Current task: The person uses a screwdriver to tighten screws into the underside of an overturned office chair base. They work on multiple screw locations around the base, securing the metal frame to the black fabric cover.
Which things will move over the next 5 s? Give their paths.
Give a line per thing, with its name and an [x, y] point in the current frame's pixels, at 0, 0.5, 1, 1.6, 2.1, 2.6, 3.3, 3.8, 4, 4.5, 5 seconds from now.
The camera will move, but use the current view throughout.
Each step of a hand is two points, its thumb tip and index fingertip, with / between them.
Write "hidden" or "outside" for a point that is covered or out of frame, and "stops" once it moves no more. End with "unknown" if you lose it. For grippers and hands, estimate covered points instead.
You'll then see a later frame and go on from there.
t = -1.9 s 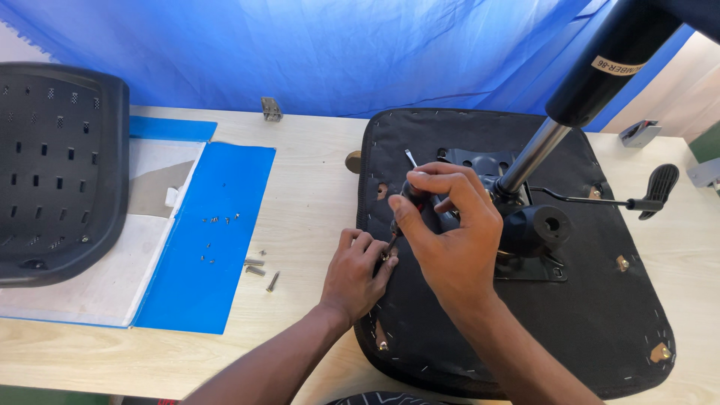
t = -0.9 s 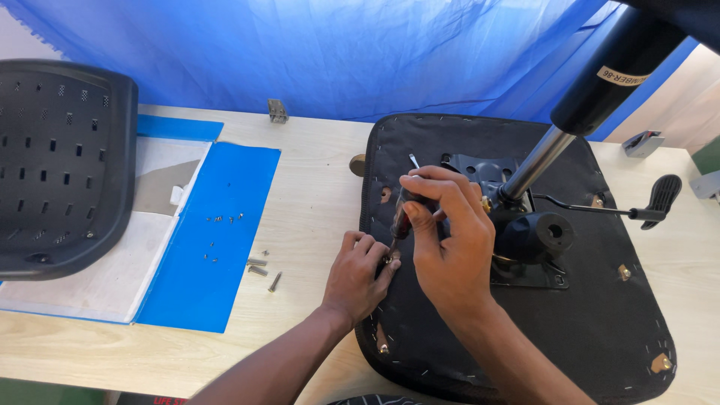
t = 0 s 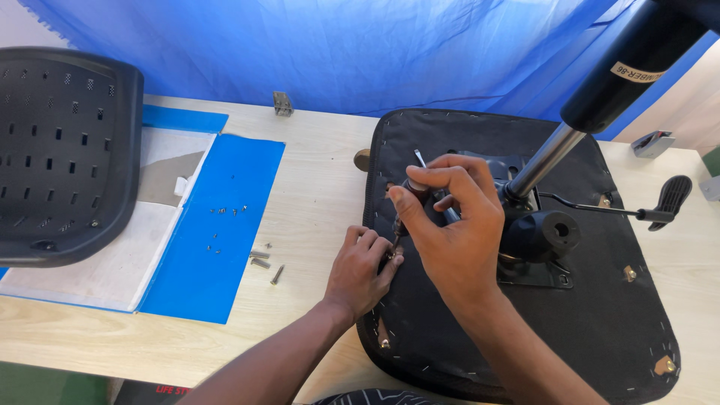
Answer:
right hand: [398, 194]/[412, 177] [403, 191]/[405, 178] [423, 183]/[429, 162] [407, 182]/[407, 167] [398, 190]/[406, 177] [400, 198]/[420, 182] [393, 200]/[407, 183] [412, 189]/[412, 166] [393, 194]/[409, 180] [412, 186]/[424, 171] [417, 190]/[424, 165]

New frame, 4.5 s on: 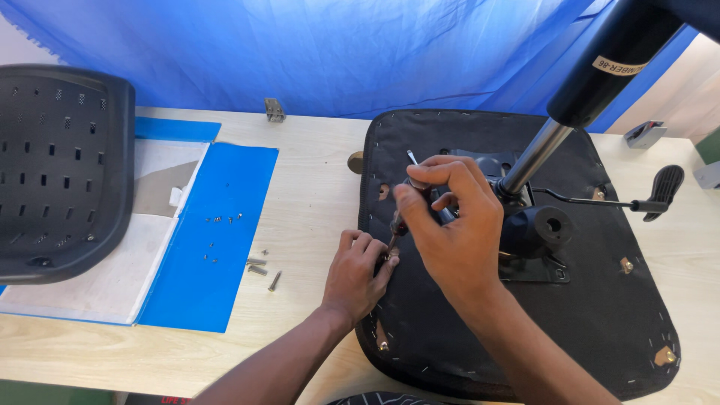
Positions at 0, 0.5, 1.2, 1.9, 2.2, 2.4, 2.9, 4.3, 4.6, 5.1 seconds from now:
right hand: [402, 188]/[413, 173] [407, 193]/[413, 167] [403, 194]/[410, 172] [400, 202]/[412, 171] [386, 196]/[406, 166] [396, 198]/[401, 163] [390, 198]/[396, 170] [396, 193]/[403, 162] [380, 198]/[404, 172] [379, 211]/[394, 189]

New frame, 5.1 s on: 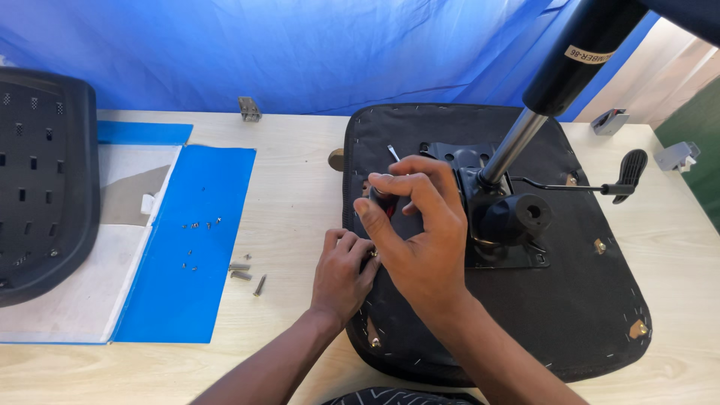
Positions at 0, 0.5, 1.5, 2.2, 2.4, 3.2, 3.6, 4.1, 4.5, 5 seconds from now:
right hand: [362, 205]/[375, 183] [385, 190]/[386, 164] [378, 185]/[385, 156] [389, 184]/[389, 163] [372, 194]/[381, 169] [360, 190]/[376, 159] [367, 190]/[375, 159] [382, 179]/[377, 157] [378, 181]/[387, 156] [372, 180]/[392, 151]

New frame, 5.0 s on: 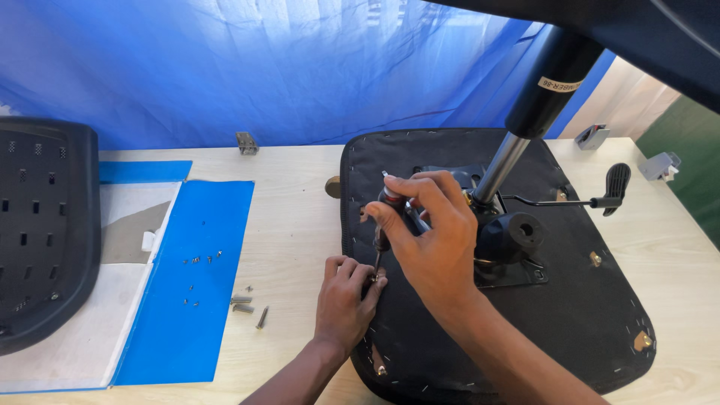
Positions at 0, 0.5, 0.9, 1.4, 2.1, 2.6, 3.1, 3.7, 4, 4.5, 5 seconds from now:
right hand: [370, 207]/[387, 179] [368, 210]/[383, 191] [386, 204]/[389, 193] [392, 202]/[400, 171] [399, 206]/[399, 180] [384, 213]/[392, 188] [368, 217]/[378, 198] [365, 218]/[376, 196] [391, 207]/[401, 177] [386, 204]/[402, 178] [368, 211]/[383, 190]

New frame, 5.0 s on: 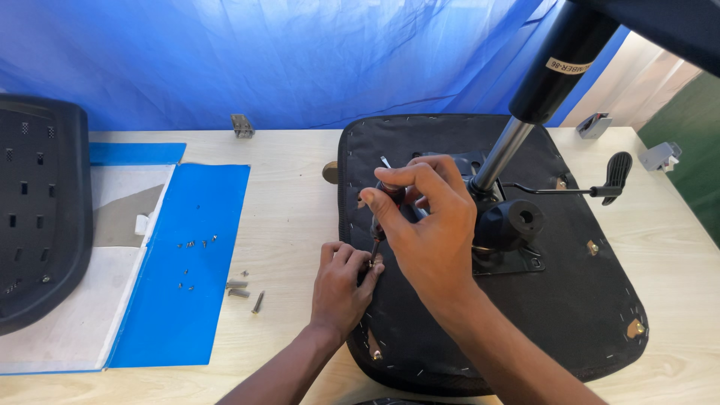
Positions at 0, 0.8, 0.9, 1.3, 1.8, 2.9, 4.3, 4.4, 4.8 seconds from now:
right hand: [365, 194]/[381, 173] [364, 191]/[382, 168] [373, 192]/[385, 158] [356, 206]/[366, 183] [381, 193]/[382, 172] [385, 194]/[385, 171] [368, 198]/[394, 182] [377, 194]/[394, 175] [359, 204]/[385, 177]

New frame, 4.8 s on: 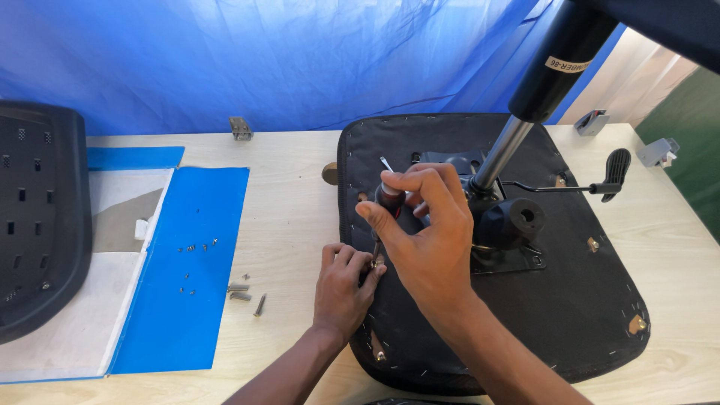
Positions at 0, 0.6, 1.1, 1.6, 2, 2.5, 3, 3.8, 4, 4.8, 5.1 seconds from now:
red and black handled screwdriver: [386, 208] [387, 214] [383, 215] [380, 215] [382, 216] [384, 216] [385, 216] [382, 216] [383, 215] [387, 218] [405, 212]
right hand: [361, 207]/[387, 179] [366, 204]/[385, 184] [370, 208]/[377, 181] [378, 202]/[380, 173] [380, 200]/[378, 172] [375, 201]/[378, 178] [372, 203]/[382, 178] [377, 201]/[377, 175] [368, 211]/[376, 180] [380, 208]/[382, 187] [410, 195]/[411, 173]

